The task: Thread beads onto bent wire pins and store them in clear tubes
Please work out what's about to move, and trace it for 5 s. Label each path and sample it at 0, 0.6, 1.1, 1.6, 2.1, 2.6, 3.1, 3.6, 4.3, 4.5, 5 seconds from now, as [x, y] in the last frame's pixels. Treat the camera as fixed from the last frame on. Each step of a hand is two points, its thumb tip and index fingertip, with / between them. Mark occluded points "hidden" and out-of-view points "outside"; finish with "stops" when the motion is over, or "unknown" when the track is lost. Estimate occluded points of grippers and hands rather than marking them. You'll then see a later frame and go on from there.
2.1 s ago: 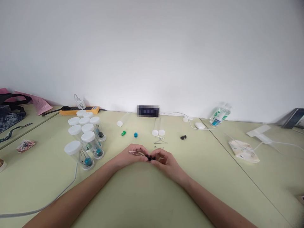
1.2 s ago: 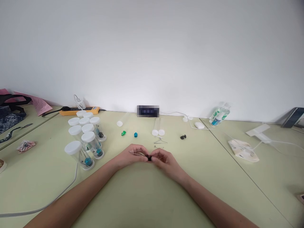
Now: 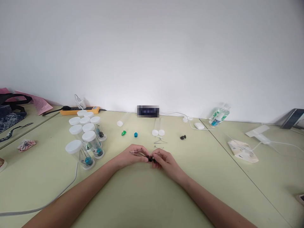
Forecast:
right hand: [155, 154]/[152, 159] [153, 157]/[152, 158] [154, 155]/[152, 159] [155, 155]/[152, 160] [153, 157]/[152, 159] [152, 160]/[152, 158] [153, 159]/[152, 158] [154, 157]/[153, 158] [154, 156]/[152, 159] [152, 159]/[152, 158] [153, 156]/[152, 158]

